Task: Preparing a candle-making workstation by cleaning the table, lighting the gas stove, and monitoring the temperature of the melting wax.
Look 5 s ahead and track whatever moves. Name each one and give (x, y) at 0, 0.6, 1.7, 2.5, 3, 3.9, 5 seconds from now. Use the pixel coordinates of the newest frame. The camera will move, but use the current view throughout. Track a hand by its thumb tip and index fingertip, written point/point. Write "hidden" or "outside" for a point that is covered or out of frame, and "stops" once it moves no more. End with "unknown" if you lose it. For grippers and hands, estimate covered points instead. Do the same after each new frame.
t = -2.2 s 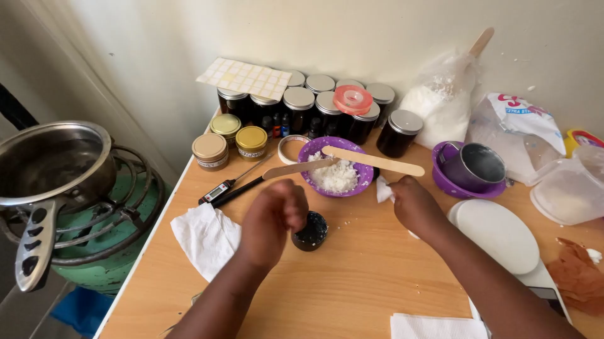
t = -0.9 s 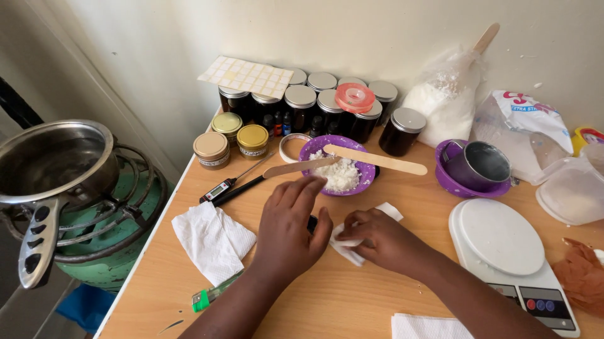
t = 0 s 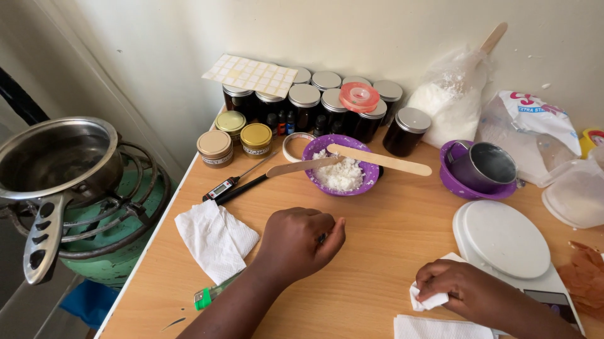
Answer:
crumpled white tissue: (429, 296) (407, 245) (372, 252) (362, 254) (355, 256) hidden (337, 284)
left hand: (341, 221)/(321, 244) (379, 251)/(371, 204) (363, 241)/(366, 234) (357, 250)/(356, 196) (331, 234)/(357, 193) (385, 259)/(398, 248) (298, 197)/(299, 185)
right hand: (436, 299)/(416, 303) (397, 222)/(397, 212) (370, 242)/(353, 222) (363, 261)/(343, 248) (353, 263)/(352, 259) (356, 266)/(338, 258) (348, 285)/(329, 278)

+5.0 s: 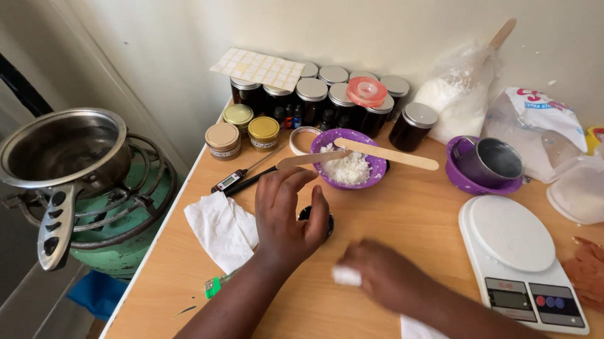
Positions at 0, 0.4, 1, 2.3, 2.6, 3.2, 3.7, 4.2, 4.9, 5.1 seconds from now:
crumpled white tissue: (346, 276) (366, 295) (529, 183) (557, 212) stops
folded white paper towel: (221, 230) (221, 230) (221, 230) (221, 230) (221, 230) (221, 230) (221, 230) (221, 230) (240, 237) (255, 244)
small black tin: (315, 223) (315, 223) (315, 223) (369, 242) (370, 241) (371, 217) (371, 217) (375, 217) stops
round black lid: (387, 166) (387, 166) (387, 166) (387, 166) (387, 166) (389, 176) (391, 182) (379, 204) stops
left hand: (313, 188)/(315, 175) (323, 190)/(323, 179) (333, 192)/(332, 182) (336, 189)/(326, 235) (334, 233)/(315, 242) (333, 217)/(336, 209) (312, 169)/(335, 180) (376, 229)/(363, 204) (225, 251)/(238, 233) (253, 235)/(258, 242)
right hand: (357, 278)/(338, 270) (375, 311)/(373, 310) (541, 193)/(529, 173) (378, 233)/(368, 229) (351, 253)/(358, 210) (404, 191)/(402, 175) (400, 200)/(395, 197) (391, 224)/(388, 221) (357, 247)/(357, 249) (332, 257)/(334, 261)

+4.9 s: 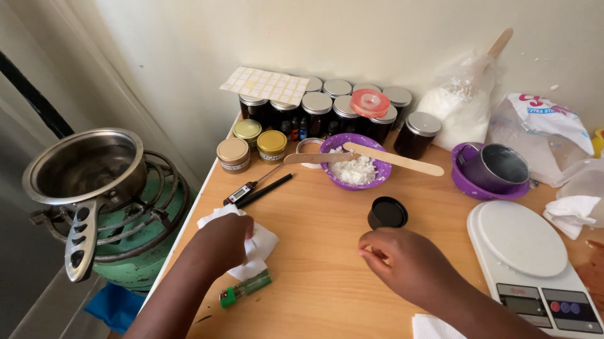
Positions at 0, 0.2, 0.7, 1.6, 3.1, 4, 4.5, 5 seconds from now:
folded white paper towel: (251, 245) (264, 251) (294, 235) (305, 199) (305, 199) (305, 199) (305, 199) hidden
green lighter: (244, 288) (244, 288) (244, 288) (256, 249) (258, 232) (276, 208) (312, 185) (355, 184)
steel saucepan: (85, 169) (85, 169) (85, 169) (85, 169) (80, 168) (119, 178) (204, 204) (289, 231)
left hand: (237, 259)/(248, 242) (263, 244)/(268, 250) (292, 236)/(292, 233) (272, 241)/(270, 239) (100, 206)/(102, 208) (94, 272)/(109, 265) unknown
right hand: (364, 253)/(364, 255) (339, 263)/(342, 267) (326, 262)/(326, 267) (309, 252)/(298, 241) (266, 233)/(267, 235) (286, 209)/(285, 207) (325, 182)/(319, 180) (361, 178)/(351, 176)

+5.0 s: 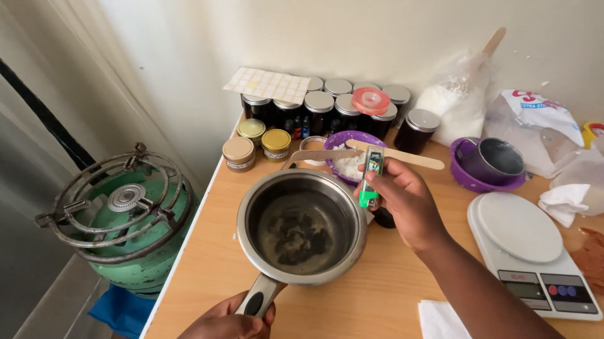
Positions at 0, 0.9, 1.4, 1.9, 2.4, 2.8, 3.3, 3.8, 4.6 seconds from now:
green lighter: (371, 177) (234, 151) (153, 134) hidden hidden hidden hidden hidden hidden
left hand: (260, 325)/(272, 317) (160, 202)/(176, 201) (134, 251)/(134, 265) (137, 247)/(120, 252) (130, 248)/(118, 255) (129, 248)/(126, 261) (120, 251)/(116, 243) (128, 248)/(114, 242) (127, 256)/(121, 249)
right hand: (370, 173)/(360, 172) (234, 153)/(252, 149) (149, 140)/(161, 150) (107, 135)/(135, 153) (132, 163)/(160, 178) (132, 168)/(159, 183) (123, 177)/(154, 180) (122, 180)/(153, 180) (135, 182)/(145, 189)

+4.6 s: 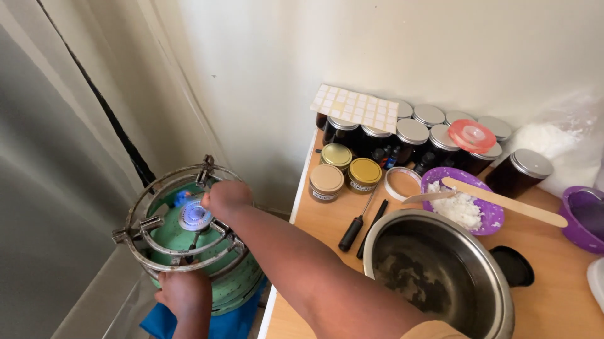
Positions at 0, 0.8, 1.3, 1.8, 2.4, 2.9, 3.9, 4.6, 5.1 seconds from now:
green lighter: hidden hidden hidden hidden (238, 172) (303, 140) (512, 323) (515, 335) (515, 335)
left hand: (194, 272)/(187, 262) (190, 270)/(188, 265) (196, 274)/(187, 262) (196, 269)/(191, 266) (191, 269)/(189, 267) (191, 267)/(188, 270) (224, 312)/(228, 308) unknown
right hand: (209, 194)/(221, 204) (199, 181)/(224, 187) (202, 199)/(217, 206) (203, 196)/(220, 211) (245, 145)/(240, 179) (295, 135)/(300, 157) (508, 324)/(503, 323) (493, 270)/(485, 269) (479, 262)/(465, 258)

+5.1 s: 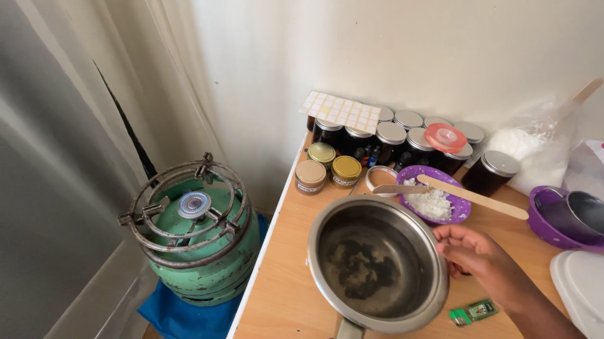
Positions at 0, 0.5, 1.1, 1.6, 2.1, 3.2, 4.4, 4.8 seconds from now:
steel saucepan: hidden (275, 197) (186, 162) (174, 172) (175, 173) (177, 175) stops
right hand: (435, 244)/(426, 242) (365, 235)/(350, 230) (291, 268)/(292, 275) stops

